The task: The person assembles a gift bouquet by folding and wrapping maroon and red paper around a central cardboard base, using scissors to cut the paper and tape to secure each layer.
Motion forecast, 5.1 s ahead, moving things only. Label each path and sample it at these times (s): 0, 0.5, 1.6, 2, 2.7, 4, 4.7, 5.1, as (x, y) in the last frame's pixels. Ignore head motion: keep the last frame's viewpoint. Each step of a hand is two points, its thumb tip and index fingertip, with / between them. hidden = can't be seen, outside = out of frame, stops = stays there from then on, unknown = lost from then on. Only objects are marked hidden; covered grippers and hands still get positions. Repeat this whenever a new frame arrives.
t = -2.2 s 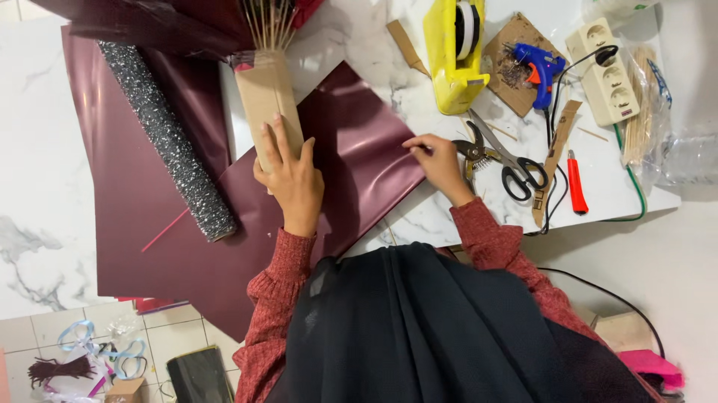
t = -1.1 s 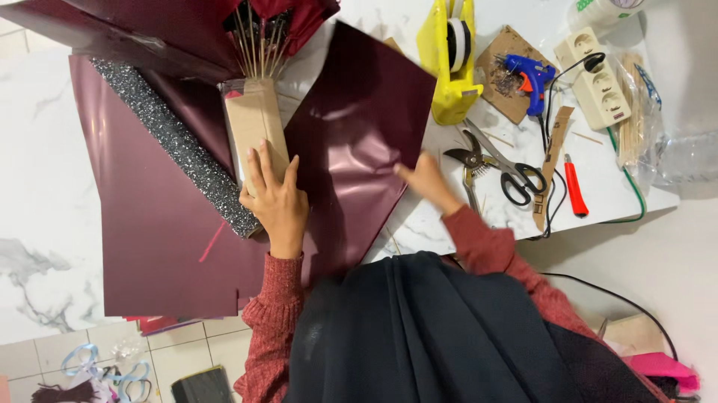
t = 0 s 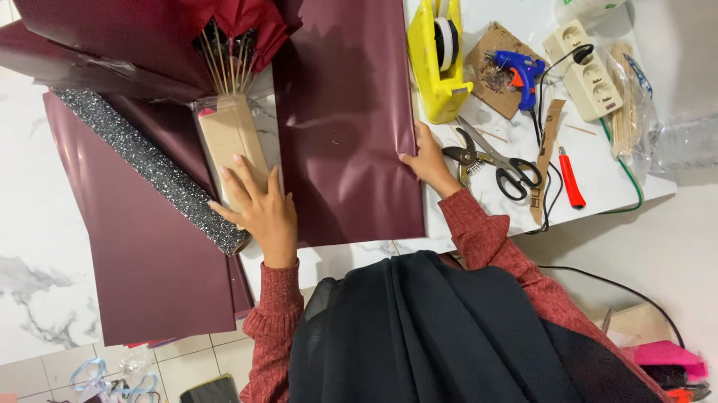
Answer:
maroon and red wrapping paper sheet: (348, 123) (358, 127) (355, 124) (359, 119) (358, 115) (359, 113) (350, 116) (343, 102)
black-handled scissors: (501, 163) (501, 163) (501, 163) (501, 163) (501, 163) (480, 164) (434, 169) (446, 182)
left hand: (287, 201)/(276, 172) (344, 178)/(325, 149) (312, 187)/(314, 189) (318, 174)/(327, 177) (316, 193)/(314, 196) (308, 209)/(307, 212) (384, 196)/(392, 200) (364, 173)/(370, 180)
right hand: (398, 157)/(412, 119) (408, 170)/(416, 132) (429, 154)/(432, 134) (394, 180)/(392, 162) (382, 204)/(374, 195) (466, 181)/(485, 163) (425, 187)/(432, 174) (440, 193)/(439, 200)

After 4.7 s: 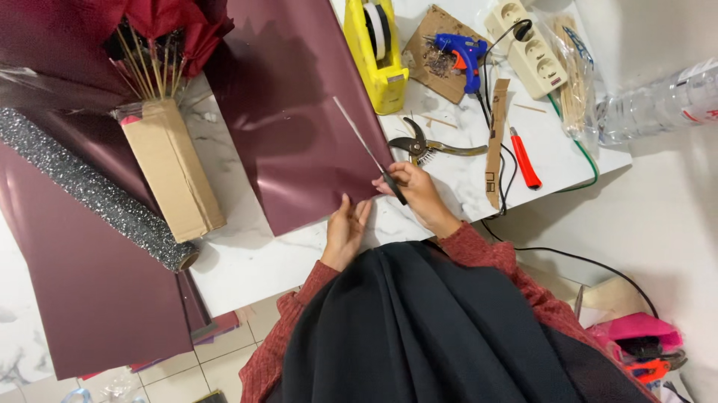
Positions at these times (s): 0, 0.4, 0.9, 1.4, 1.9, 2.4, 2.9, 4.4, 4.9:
maroon and red wrapping paper sheet: (301, 118) (291, 103) (284, 100) (284, 96) (283, 96) (285, 94) (286, 96) (290, 110) (292, 111)
black-handled scissors: (379, 166) (394, 177) (384, 166) (406, 182) (406, 183) (393, 167) (392, 169) (398, 179) (416, 197)
left hand: (346, 196)/(354, 199) (322, 174)/(330, 181) (324, 142)/(332, 146) (320, 142)/(328, 145) (319, 143)/(326, 146) (323, 148)/(329, 152) (325, 156)/(330, 162) (299, 197)/(311, 193) (300, 191)/(310, 187)
right hand: (377, 184)/(384, 169) (395, 188)/(395, 196) (389, 178)/(388, 192) (417, 184)/(404, 215) (417, 185)/(406, 218) (413, 164)/(379, 197) (407, 169)/(380, 196) (418, 178)/(385, 208) (434, 194)/(410, 231)

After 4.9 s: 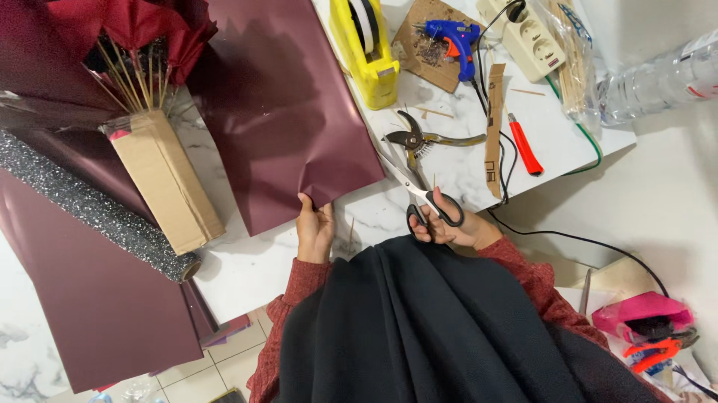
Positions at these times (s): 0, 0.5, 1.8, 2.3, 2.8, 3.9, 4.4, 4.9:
maroon and red wrapping paper sheet: (286, 112) (286, 112) (286, 116) (290, 121) (287, 126) (293, 130) (284, 128) (288, 133)
black-handled scissors: (417, 193) (418, 193) (386, 175) (388, 187) (381, 167) (372, 139) stops
left hand: (300, 192)/(310, 187) (299, 191)/(310, 187) (304, 204)/(317, 200) (307, 214)/(322, 215) (315, 225)/(328, 227) (315, 233)/(338, 232) (312, 219)/(354, 238) (286, 206)/(351, 204)
right hand: (435, 189)/(414, 227) (436, 184)/(412, 224) (393, 162)/(355, 188) (385, 165)/(365, 192) (380, 148)/(350, 163) (360, 115)/(340, 135) (358, 112)/(342, 130) (363, 111)/(353, 141)

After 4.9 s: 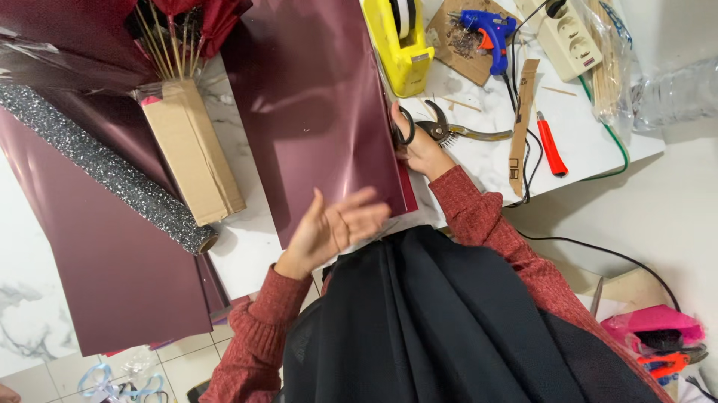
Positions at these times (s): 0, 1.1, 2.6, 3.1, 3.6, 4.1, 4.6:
maroon and red wrapping paper sheet: (316, 114) (315, 102) (317, 105) (318, 97) (316, 101) stops
black-handled scissors: (399, 121) (401, 123) (404, 131) (400, 119) (385, 101) (377, 87) (374, 71)
left hand: (310, 186)/(373, 190) (261, 139)/(253, 135) (343, 108)/(321, 84) stops
right hand: (393, 97)/(379, 127) (394, 102)/(385, 128) (392, 105)/(374, 126) (382, 85)/(374, 121) (376, 74)/(369, 107) (368, 65)/(375, 99) (362, 49)/(372, 83)

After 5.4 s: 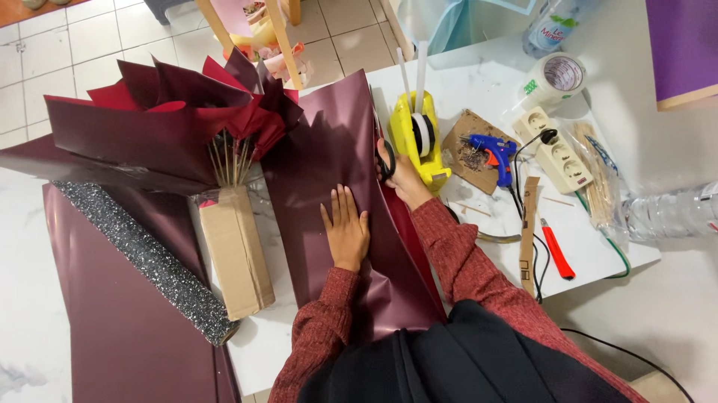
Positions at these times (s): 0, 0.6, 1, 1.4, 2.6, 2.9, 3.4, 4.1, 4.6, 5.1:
maroon and red wrapping paper sheet: (337, 201) (335, 201) (335, 203) (340, 206) (342, 207) (336, 208) (339, 205) (356, 199) (369, 163) (427, 189)
black-handled scissors: (383, 151) (373, 124) (375, 116) (400, 189) (385, 164) (368, 122) (389, 182) (454, 245) (472, 263) (501, 289)
left hand: (367, 211)/(347, 189) (367, 212)/(348, 190) (367, 213)/(348, 191) (367, 212)/(348, 190) (363, 206)/(356, 196) (363, 207)/(356, 198) (364, 208)/(357, 198) (347, 178)/(341, 166) (353, 157)/(338, 146) (365, 208)/(359, 199)
right hand: (377, 135)/(378, 164) (368, 116)/(365, 144) (368, 110)/(365, 137) (394, 201)/(402, 212) (374, 157)/(365, 184) (358, 115)/(353, 144) (376, 188)/(380, 196) (437, 246)/(444, 231) (426, 241)/(416, 226) (487, 226)/(504, 214)

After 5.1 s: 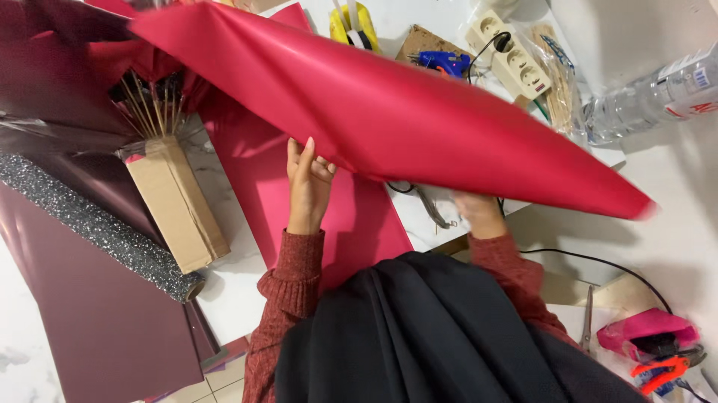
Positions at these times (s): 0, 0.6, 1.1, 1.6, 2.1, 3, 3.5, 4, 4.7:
maroon and red wrapping paper sheet: (376, 118) (382, 139) (313, 165) (345, 153) (340, 147) (308, 163) (305, 185) (310, 171) (305, 165)
yellow tape dispenser: (355, 28) (355, 28) (355, 28) (355, 28) (355, 28) (355, 28) (355, 28) (356, 61) (361, 45)
left hand: (312, 145)/(306, 137) (310, 212)/(315, 217) (328, 217)/(341, 210) (320, 228)/(331, 226) (329, 226)/(342, 220) (322, 230)/(338, 224) (329, 230)/(327, 244) (328, 222)/(325, 236) (327, 214)/(325, 229)
right hand: (444, 149)/(461, 134) (481, 182)/(495, 174) (361, 208)/(324, 212) (412, 160)/(446, 136) (449, 160)/(444, 136) (375, 203)/(346, 202) (373, 141)/(392, 108) (366, 110)/(389, 81) (352, 174)/(346, 152)

